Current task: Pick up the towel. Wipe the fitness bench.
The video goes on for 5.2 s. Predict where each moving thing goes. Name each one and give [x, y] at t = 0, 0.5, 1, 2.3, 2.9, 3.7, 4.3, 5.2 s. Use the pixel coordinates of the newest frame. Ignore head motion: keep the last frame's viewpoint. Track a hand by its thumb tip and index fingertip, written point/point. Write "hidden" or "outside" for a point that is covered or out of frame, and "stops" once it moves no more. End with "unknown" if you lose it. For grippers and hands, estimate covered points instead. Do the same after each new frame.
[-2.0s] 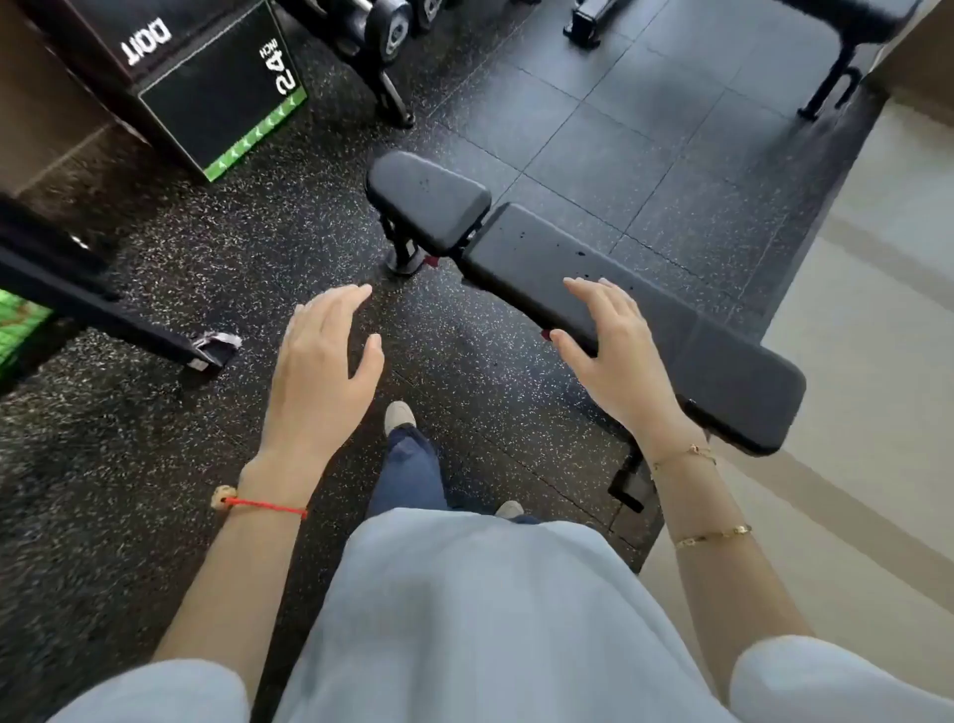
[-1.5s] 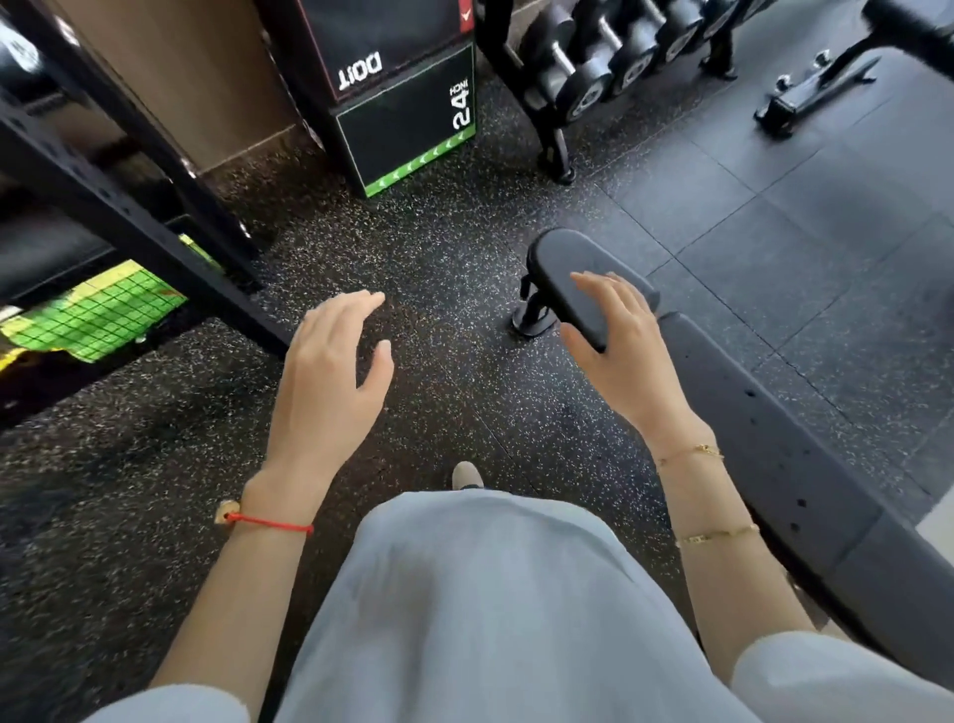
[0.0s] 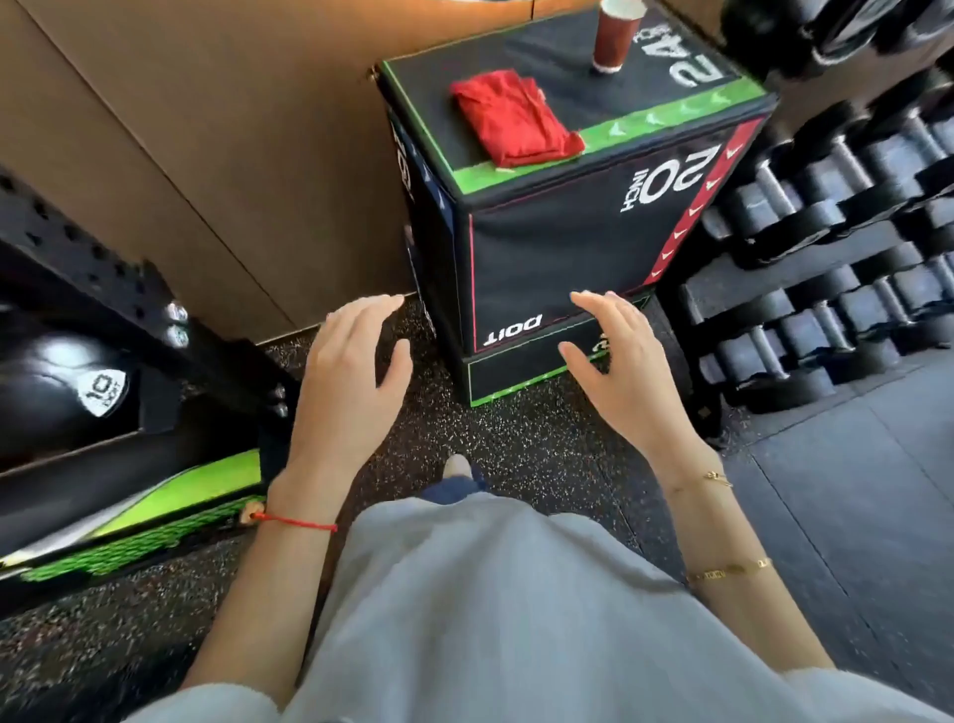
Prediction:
red towel: [514, 119] [514, 119] [514, 119] [515, 114] [566, 98] [653, 273] [778, 663] outside
left hand: [396, 341]/[395, 300] [435, 163]/[439, 135] [475, 123]/[465, 102] [466, 152]/[456, 136] [494, 137]/[496, 124] [577, 203]/[596, 199] [703, 483]/[726, 487] outside
right hand: [567, 344]/[575, 297] [559, 166]/[570, 134] [573, 88]/[574, 65] [528, 101]/[511, 79] [583, 93]/[571, 62] [665, 278]/[695, 248] [799, 696]/[864, 677] outside

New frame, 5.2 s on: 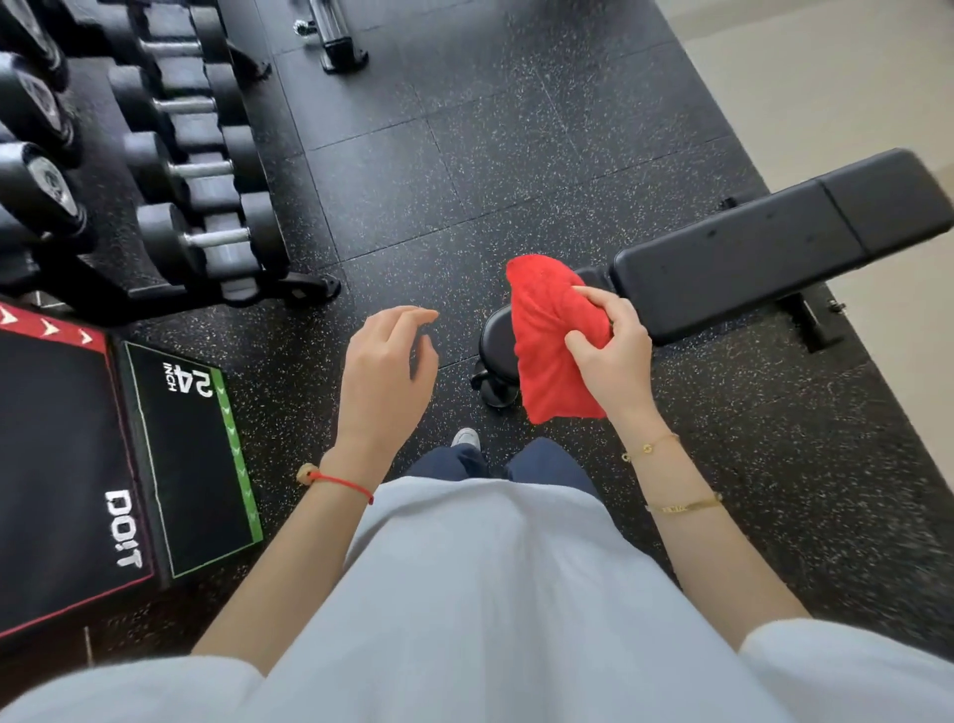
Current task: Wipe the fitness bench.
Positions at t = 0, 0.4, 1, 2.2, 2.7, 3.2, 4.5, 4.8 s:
red towel: [556, 337] [627, 308] [586, 320] [583, 310] [579, 313] [576, 310] [569, 332] [598, 309]
left hand: [421, 341]/[430, 318] [505, 324]/[509, 303] [519, 340]/[518, 325] [515, 337]/[514, 324] [514, 340]/[511, 328] [510, 351]/[507, 338] [524, 336]/[519, 321] [528, 337]/[522, 322]
right hand: [573, 336]/[574, 293] [640, 304]/[639, 268] [591, 319]/[583, 296] [566, 307]/[560, 285] [559, 311]/[553, 289] [556, 307]/[549, 286] [554, 330]/[545, 310] [588, 301]/[584, 280]

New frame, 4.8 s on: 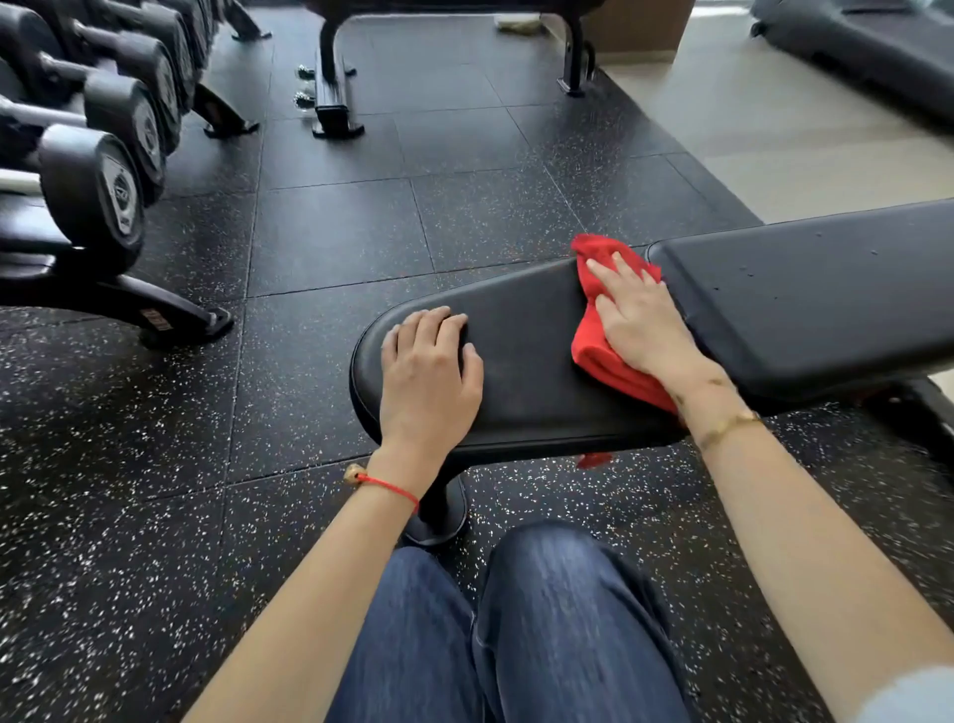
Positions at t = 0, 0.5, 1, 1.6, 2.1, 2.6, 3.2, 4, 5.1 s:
red towel: [622, 321] [618, 348] [614, 359] [620, 336] [633, 358] [618, 350] [595, 357] [622, 312] [703, 308]
left hand: [464, 345]/[457, 319] [464, 354]/[457, 321] [463, 354]/[458, 323] [461, 351]/[457, 327] [494, 355]/[469, 326] [490, 359]/[473, 329] [484, 361]/[466, 330] [482, 362]/[466, 329] [588, 328]/[575, 305]
right hand: [601, 297]/[593, 261] [596, 323]/[584, 284] [590, 340]/[567, 299] [598, 323]/[569, 285] [609, 357]/[572, 323] [590, 355]/[550, 320] [562, 364]/[521, 332] [600, 294]/[572, 261] [704, 294]/[676, 251]

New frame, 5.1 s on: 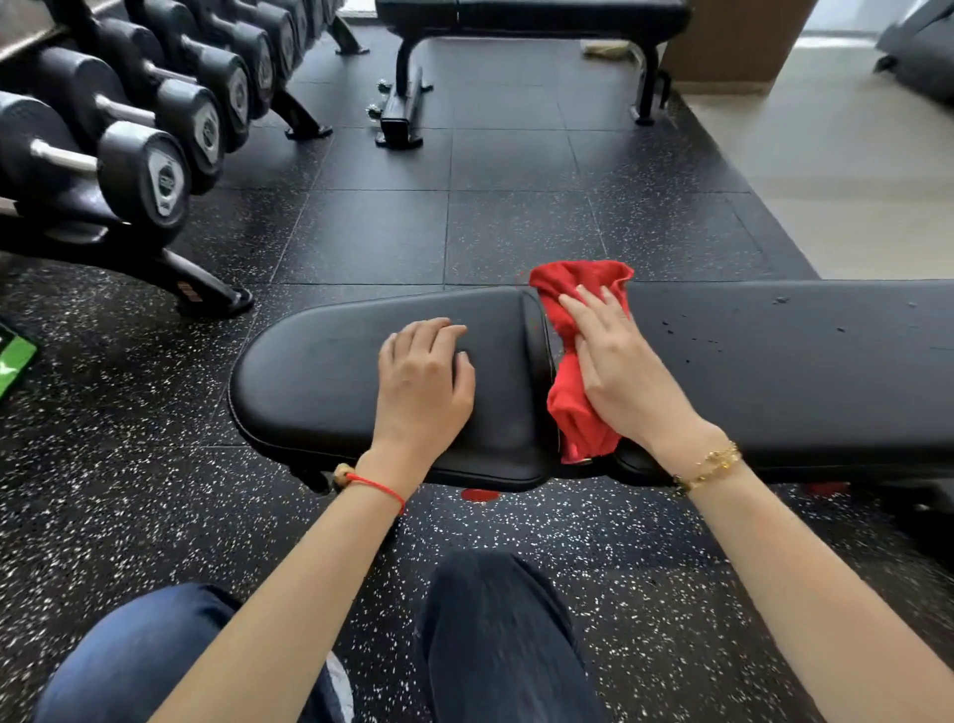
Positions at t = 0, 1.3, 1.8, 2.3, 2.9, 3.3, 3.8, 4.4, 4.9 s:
red towel: [584, 358] [719, 343] [736, 363] [739, 377] [718, 377] [668, 351] [674, 345] [761, 335] [784, 324]
left hand: [456, 358]/[455, 333] [536, 362]/[532, 342] [532, 365]/[533, 340] [532, 366]/[532, 344] [535, 371]/[531, 350] [536, 369]/[537, 346] [543, 371]/[545, 349] [679, 372]/[670, 349] [678, 376]/[669, 350]
right hand: [583, 342]/[566, 294] [690, 323]/[684, 283] [702, 344]/[691, 300] [701, 357]/[704, 311] [671, 372]/[681, 316] [635, 337]/[617, 297] [643, 332]/[621, 294] [734, 324]/[710, 287] [756, 308]/[732, 273]

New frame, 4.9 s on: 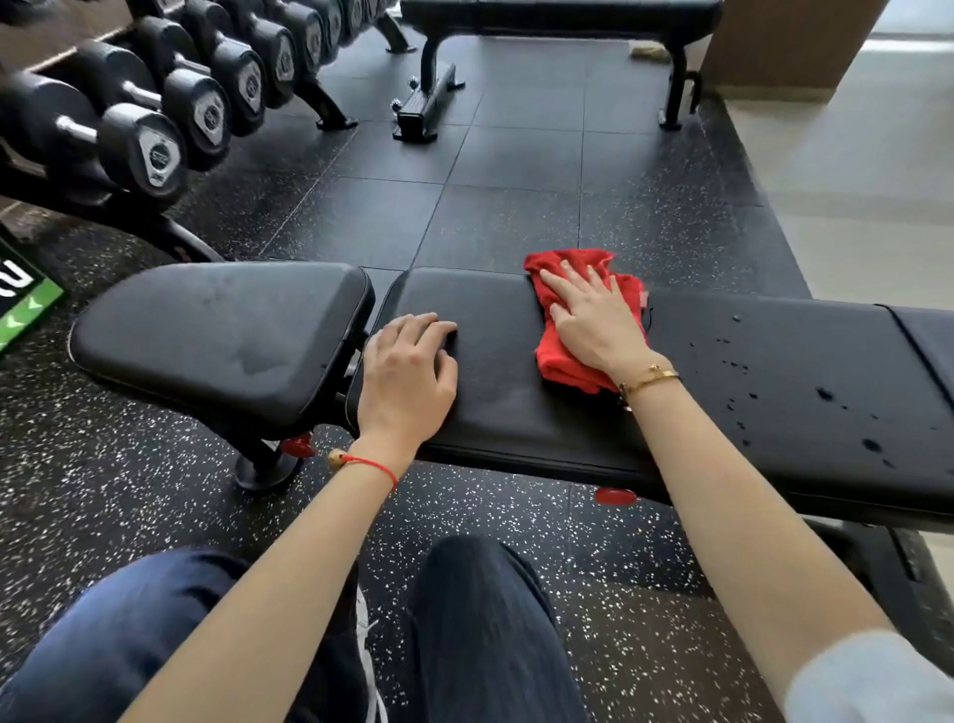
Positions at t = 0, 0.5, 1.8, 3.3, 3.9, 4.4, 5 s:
red towel: [587, 321] [595, 368] [642, 333] [556, 363] [568, 351] [653, 328] [711, 346]
left hand: [440, 354]/[447, 330] [439, 355]/[445, 329] [440, 354]/[445, 328] [438, 358]/[446, 330] [439, 356]/[447, 330] [438, 357]/[446, 330] [460, 343]/[464, 337]
right hand: [553, 301]/[544, 265] [557, 362]/[545, 311] [610, 313]/[607, 272] [524, 351]/[509, 303] [538, 336]/[525, 291] [626, 305]/[622, 266] [686, 325]/[684, 283]

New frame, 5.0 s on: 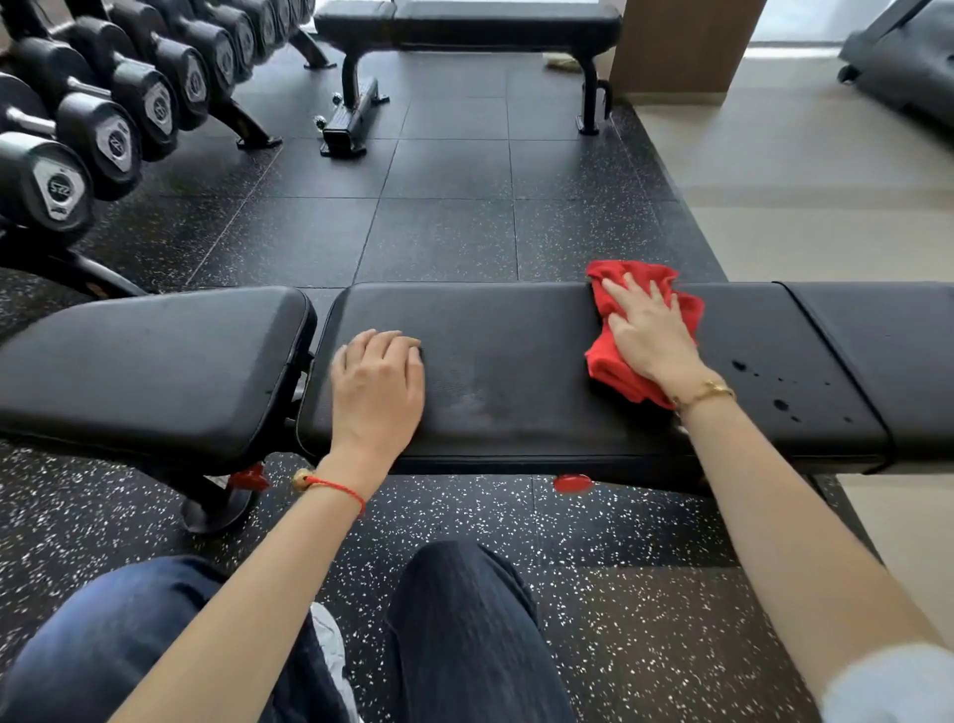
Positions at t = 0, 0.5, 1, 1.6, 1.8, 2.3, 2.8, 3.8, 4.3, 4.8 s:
red towel: [639, 331] [705, 373] [652, 401] [628, 368] [670, 403] [700, 417] [793, 377] [802, 365] [754, 381] [742, 333]
left hand: [406, 353]/[410, 347] [531, 372]/[526, 342] [530, 372]/[524, 341] [531, 371]/[524, 341] [531, 373]/[524, 340] [530, 379]/[525, 346] [639, 361]/[621, 325] stops
right hand: [615, 314]/[609, 276] [679, 351]/[667, 310] [628, 391]/[605, 345] [599, 352]/[583, 310] [647, 380]/[632, 335] [676, 393]/[669, 346] [768, 352]/[760, 314] [778, 347]/[754, 308] [724, 370]/[697, 326] [716, 321]/[697, 283]

